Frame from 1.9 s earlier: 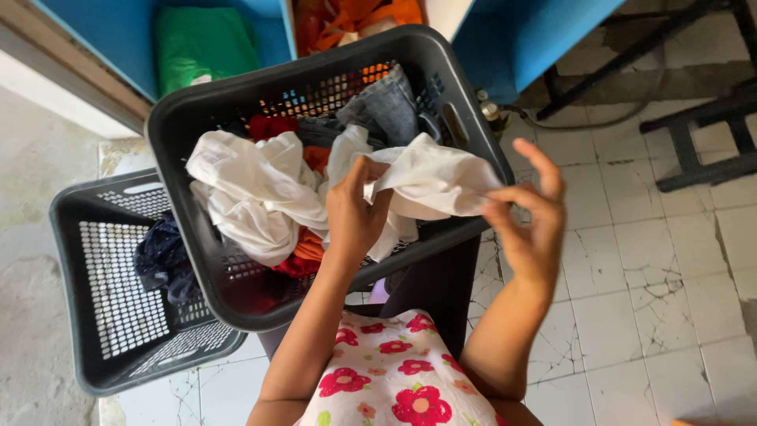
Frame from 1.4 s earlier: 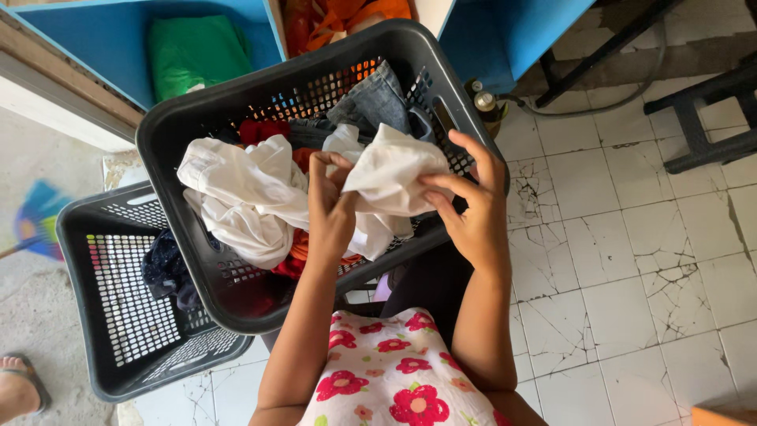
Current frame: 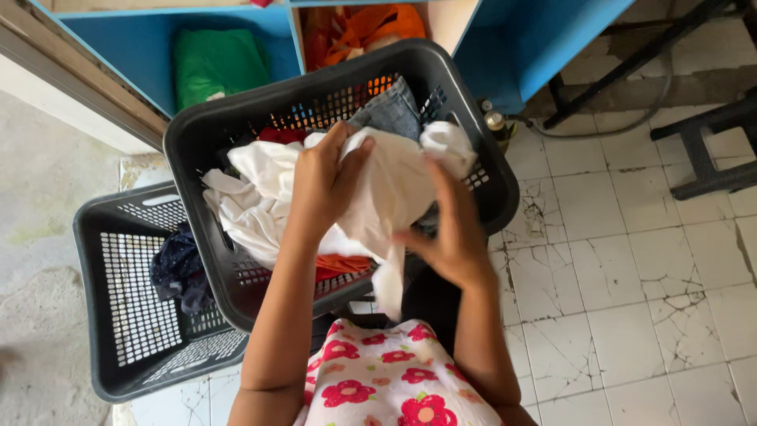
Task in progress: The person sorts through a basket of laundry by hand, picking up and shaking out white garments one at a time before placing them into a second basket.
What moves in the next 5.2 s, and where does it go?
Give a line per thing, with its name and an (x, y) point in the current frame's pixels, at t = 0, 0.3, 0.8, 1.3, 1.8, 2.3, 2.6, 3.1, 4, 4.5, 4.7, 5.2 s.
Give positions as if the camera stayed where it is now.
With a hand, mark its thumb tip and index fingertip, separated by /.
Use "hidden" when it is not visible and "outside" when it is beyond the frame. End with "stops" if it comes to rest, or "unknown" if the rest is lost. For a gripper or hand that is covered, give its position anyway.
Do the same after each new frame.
white shirt with yellow crown cartoon print: (376, 189) (371, 196) (428, 149) (391, 174) (404, 143) (420, 141) (382, 167) (345, 181) (328, 165) (304, 177) (317, 180) (349, 180)
left hand: (367, 143)/(356, 149) (365, 140)/(332, 126) (247, 115)/(264, 103) (330, 128)/(347, 112) (414, 204)/(321, 139) (344, 173)/(340, 153) (321, 135)/(330, 137) (234, 71)/(253, 48) (215, 126)/(233, 124) (238, 130)/(254, 123) (270, 142)/(285, 132) (347, 180)/(322, 144)
right hand: (396, 229)/(433, 163) (446, 178)/(449, 174) (648, 131)/(648, 117) (371, 163)/(383, 118) (447, 92)/(444, 79) (535, 85)/(537, 59) (479, 102)/(519, 77) (363, 192)/(375, 185) (412, 131)/(414, 125) (336, 200)/(328, 185) (330, 194)/(339, 169) (396, 147)/(410, 160)

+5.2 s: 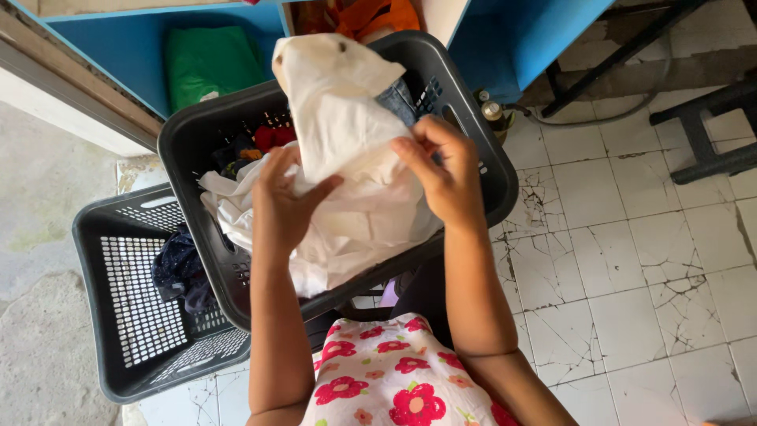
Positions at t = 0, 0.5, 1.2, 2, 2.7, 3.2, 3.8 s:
white shirt with yellow crown cartoon print: (349, 178) (379, 176) (357, 188) (360, 203) (380, 201) (400, 195) (386, 198)
left hand: (347, 177)/(322, 141) (372, 196)/(362, 171) (340, 196)/(337, 185) (324, 195)/(317, 187) (378, 188)/(367, 161) (369, 171)/(356, 160) (391, 195)/(375, 158)
right hand: (396, 143)/(410, 157) (379, 172)/(390, 182) (353, 208)/(356, 189) (428, 170)/(431, 173) (390, 186)/(389, 176) (433, 155)/(437, 152) (405, 175)/(403, 167)

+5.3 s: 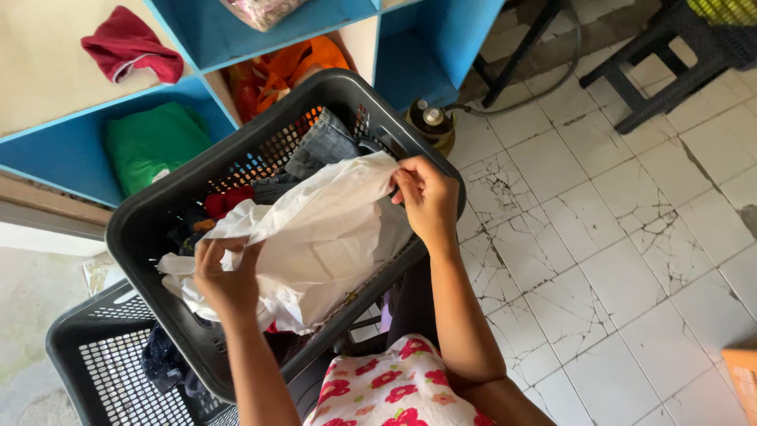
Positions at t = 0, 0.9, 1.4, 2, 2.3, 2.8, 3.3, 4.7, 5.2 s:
white shirt with yellow crown cartoon print: (325, 237) (346, 209) (343, 207) (317, 234) (311, 222) (323, 207) (335, 197) (323, 219) (322, 223)
left hand: (260, 240)/(240, 238) (365, 207)/(342, 193) (322, 208)/(313, 201) (272, 226)/(280, 235) (269, 217)/(275, 223) (298, 208)/(294, 217) (287, 219)/(269, 215) (299, 217)/(295, 221) (330, 239)/(303, 191)
right hand: (400, 166)/(397, 167) (337, 198)/(354, 186) (393, 148)/(404, 155) (335, 170)/(354, 172) (342, 177)/(363, 165) (332, 200)/(348, 199) (365, 138)/(376, 129) (330, 203)/(329, 193) (341, 210)/(340, 201)

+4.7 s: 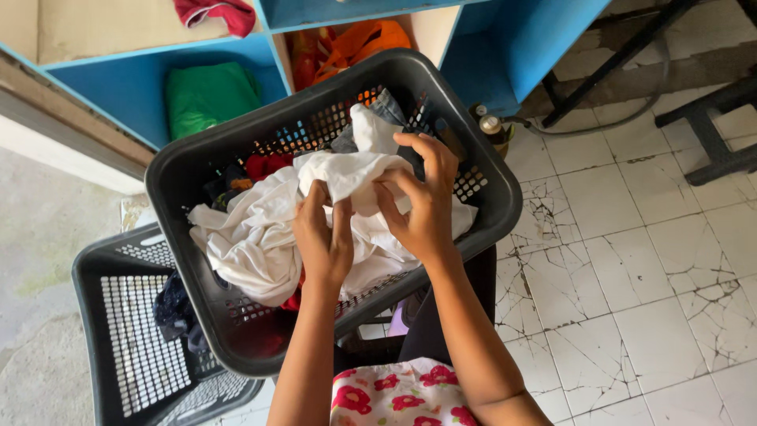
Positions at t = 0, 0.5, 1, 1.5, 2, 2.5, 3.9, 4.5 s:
white shirt with yellow crown cartoon print: (367, 207) (368, 211) (376, 205) (386, 214) (381, 208) (374, 216) stops
left hand: (343, 199)/(338, 203) (376, 228)/(358, 174) (349, 211)/(350, 183) (361, 195)/(361, 181) (342, 213)/(312, 169) (367, 183)/(365, 194) (336, 196)/(351, 177) (387, 231)/(375, 177)
right hand: (379, 192)/(380, 182) (387, 202)/(388, 192) (379, 211)/(391, 178) (399, 202)/(408, 191) (423, 183)/(429, 185) (393, 203)/(393, 187) (399, 193)/(403, 193) (393, 192)/(392, 183)

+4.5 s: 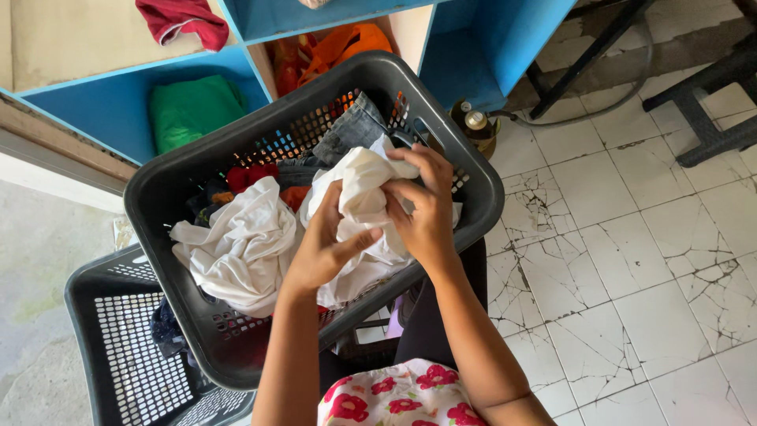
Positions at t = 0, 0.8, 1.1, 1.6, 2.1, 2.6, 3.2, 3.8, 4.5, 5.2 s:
white shirt with yellow crown cartoon print: (364, 213) (377, 213) (381, 210) (388, 214) (376, 197) (366, 196) (375, 212) (363, 210) (381, 214) (367, 218)
left hand: (377, 233)/(364, 180) (293, 194)/(302, 168) (414, 252)/(361, 180) (358, 184)/(375, 147) (420, 226)/(381, 205) (365, 214)/(370, 196) (367, 197)/(370, 200) (321, 184)/(341, 178) (372, 212)/(362, 184) (380, 231)/(364, 196)
right hand: (383, 194)/(382, 185) (478, 183)/(479, 181) (437, 177)/(435, 174) (459, 204)/(456, 213) (441, 197)/(445, 208) (432, 182)/(426, 188) (423, 176)/(422, 191) (376, 208)/(395, 187) (466, 165)/(459, 158) (390, 191)/(401, 184)

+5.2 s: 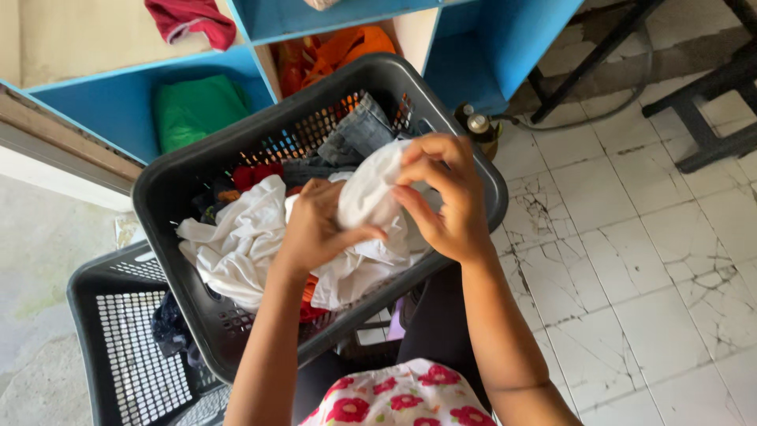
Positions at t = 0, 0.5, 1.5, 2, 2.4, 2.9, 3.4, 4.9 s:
white shirt with yellow crown cartoon print: (369, 219) (378, 206) (333, 186) (371, 192) (336, 196) (330, 204) (319, 200) (344, 204)
left hand: (381, 232)/(366, 198) (313, 188)/(313, 173) (334, 200)/(215, 149) (309, 205)/(315, 195) (260, 202)/(270, 174) (290, 226)/(264, 182) (301, 181)/(256, 164) (319, 148)/(306, 163)
right hand: (392, 192)/(403, 185) (521, 140)/(526, 144) (367, 160)/(359, 160) (404, 147)/(393, 145) (413, 140)/(434, 143) (323, 225)/(331, 219) (354, 142)/(353, 149) (335, 194)/(363, 185)

